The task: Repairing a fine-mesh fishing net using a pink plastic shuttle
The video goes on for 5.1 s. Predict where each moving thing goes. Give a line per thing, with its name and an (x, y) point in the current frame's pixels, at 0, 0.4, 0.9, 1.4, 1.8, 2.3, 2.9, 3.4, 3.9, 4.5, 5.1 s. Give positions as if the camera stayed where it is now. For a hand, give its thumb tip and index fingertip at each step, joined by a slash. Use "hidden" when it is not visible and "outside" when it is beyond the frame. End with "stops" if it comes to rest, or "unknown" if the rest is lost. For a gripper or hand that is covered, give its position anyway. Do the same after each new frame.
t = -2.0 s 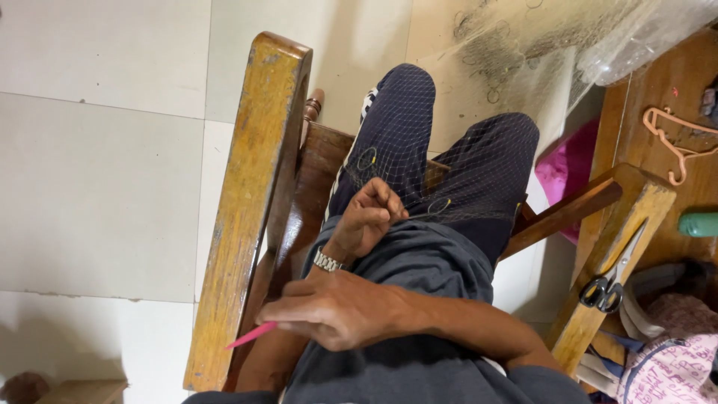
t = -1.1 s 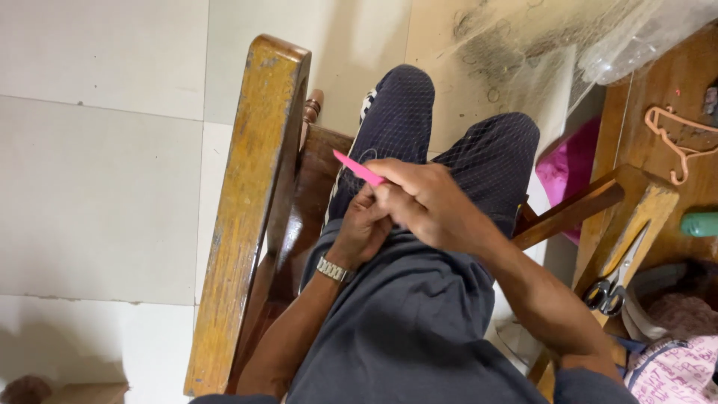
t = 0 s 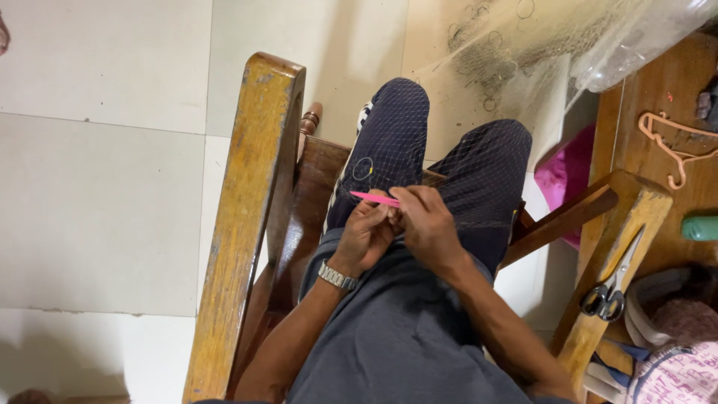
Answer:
pink plastic netting shuttle: (390, 202) (324, 267) (353, 345) (365, 352) (376, 340) (378, 362) (510, 225) (448, 203) (439, 211) (396, 245) (371, 323)
fine-mesh fishing net: (409, 163) (408, 164) (415, 164) (418, 168) (432, 167) (434, 167) (427, 165) (423, 167) stops
left hand: (386, 204)/(385, 201) (388, 205)/(386, 201) (388, 203)/(383, 203) (408, 206)/(413, 212) (390, 197)/(397, 209) (408, 227)/(398, 215) (409, 213)/(399, 204) (405, 231)/(399, 210) (401, 229)/(396, 208) (397, 228)/(392, 215) (396, 225)/(392, 213)
right hand: (397, 202)/(393, 190) (358, 240)/(356, 231) (369, 335)/(360, 336) (378, 344)/(373, 342) (385, 335)/(383, 336) (389, 355)/(383, 355) (500, 231)/(502, 225) (468, 193)/(456, 199) (455, 200)/(447, 208) (394, 244)/(393, 240) (384, 321)/(371, 316)

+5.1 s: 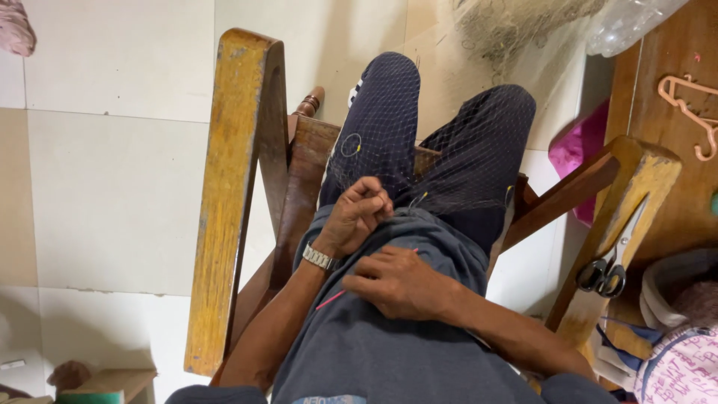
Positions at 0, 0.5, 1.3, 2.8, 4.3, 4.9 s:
pink plastic netting shuttle: (342, 292) (362, 294) (360, 304) (278, 270) (419, 195) (408, 196)
right hand: (353, 289)/(344, 285) (375, 288)/(370, 290) (376, 297)/(368, 299) (286, 264)/(272, 271) (422, 195)/(426, 190) (413, 197)/(413, 190)

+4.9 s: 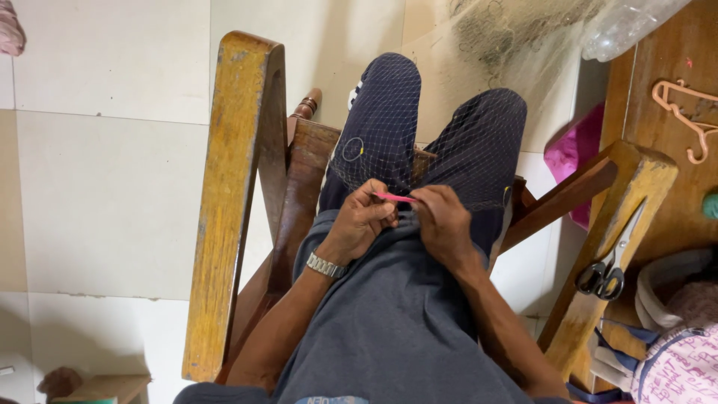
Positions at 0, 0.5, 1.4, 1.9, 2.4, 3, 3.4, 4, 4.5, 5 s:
pink plastic netting shuttle: (408, 200) (388, 193) (410, 179) (440, 170) (437, 171) (427, 188) (417, 215) (400, 221) (402, 226) (346, 311)
right hand: (414, 201)/(414, 193) (397, 198)/(392, 185) (416, 173)/(408, 177) (430, 177)/(420, 178) (424, 182)/(417, 186) (418, 200)/(417, 201) (398, 241)/(395, 236) (424, 215)/(415, 208) (399, 237)/(393, 240) (365, 300)/(352, 304)

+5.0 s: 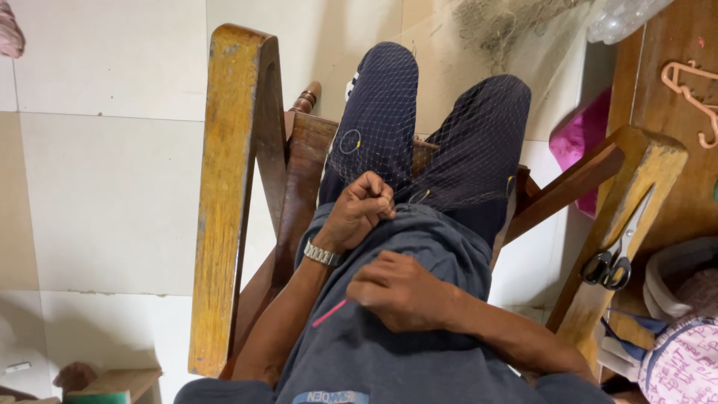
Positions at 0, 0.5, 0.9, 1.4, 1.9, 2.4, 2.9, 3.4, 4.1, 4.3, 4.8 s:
pink plastic netting shuttle: (344, 302) (343, 310) (335, 301) (309, 297) (305, 243) (427, 191) (415, 192) (411, 193) (406, 193) (382, 182) (344, 303)
left hand: (389, 202)/(376, 193) (387, 211)/(378, 199) (392, 208)/(395, 199) (383, 213)/(379, 200) (379, 190)/(385, 193) (380, 186)/(387, 195) (380, 183)/(387, 194) (379, 184)/(386, 194) (383, 188)/(388, 197) (383, 189)/(379, 201) (375, 186)/(381, 197)
right hand: (363, 290)/(350, 294) (350, 313)/(344, 310) (340, 300)/(337, 295) (314, 298)/(310, 288) (305, 251)/(288, 243) (432, 197)/(424, 184) (421, 196)/(418, 186) (416, 194)/(414, 185) (417, 197)/(411, 187) (377, 189)/(382, 171) (347, 299)/(336, 307)

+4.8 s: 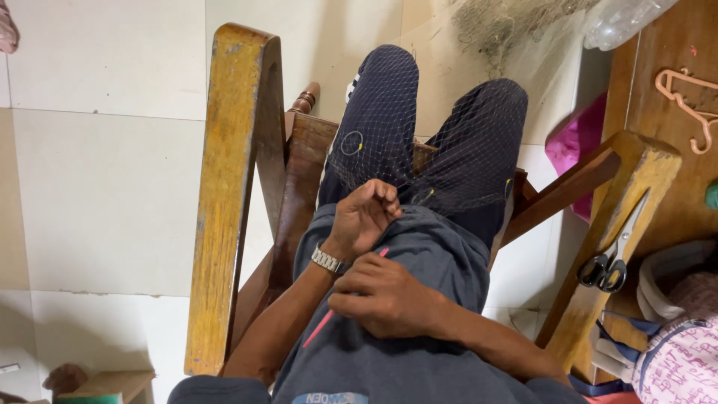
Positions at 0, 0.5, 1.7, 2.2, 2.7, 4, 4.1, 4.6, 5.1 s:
pink plastic netting shuttle: (342, 301) (335, 308) (388, 274) (475, 233) (483, 232) (611, 285) (479, 327) (341, 309) (333, 311)
left hand: (373, 185)/(379, 196) (383, 204)/(381, 199) (400, 197)/(389, 193) (394, 195)/(382, 190) (396, 188)/(383, 187) (401, 192)/(397, 176) (403, 188)/(405, 172) (396, 166)/(406, 167) (384, 174)/(387, 176)
right hand: (345, 297)/(334, 304) (341, 301)/(326, 311) (389, 274)/(378, 273) (480, 241)/(470, 241) (484, 239)/(480, 235) (574, 306)/(547, 313) (469, 340)/(443, 333) (348, 318)/(319, 318) (341, 320)/(306, 313)

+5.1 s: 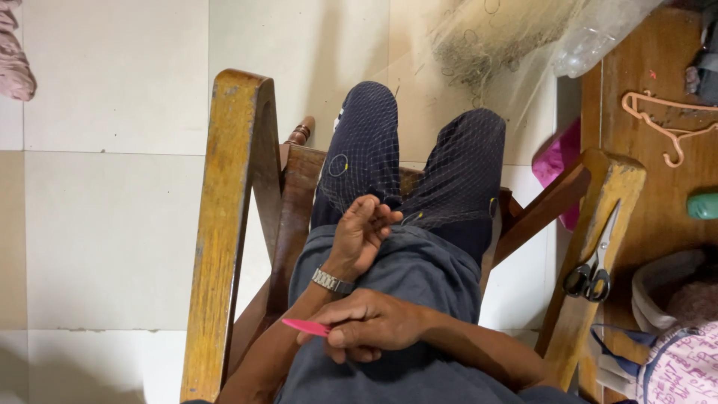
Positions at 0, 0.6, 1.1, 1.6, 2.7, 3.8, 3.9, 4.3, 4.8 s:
pink plastic netting shuttle: (323, 331) (344, 288) (331, 309) (279, 335) (261, 342) (352, 224) (409, 185) (399, 199) (379, 199)
fine-mesh fishing net: (388, 162) (393, 160) (387, 159) (375, 157) (376, 156) (373, 159) (371, 159) stops
left hand: (372, 201)/(375, 202) (382, 189)/(379, 192) (356, 198)/(355, 202) (360, 206)/(359, 210) (370, 189)/(370, 198) (370, 217)/(360, 206) (371, 217)/(359, 206) (371, 218)/(360, 203) (369, 224)/(360, 200)
right hand: (331, 338)/(298, 334) (345, 295)/(328, 285) (335, 314)/(316, 303) (292, 334)/(274, 331) (272, 344)/(245, 348) (358, 250)/(342, 239) (410, 203)/(406, 185) (421, 202)/(410, 201) (400, 204)/(399, 200)

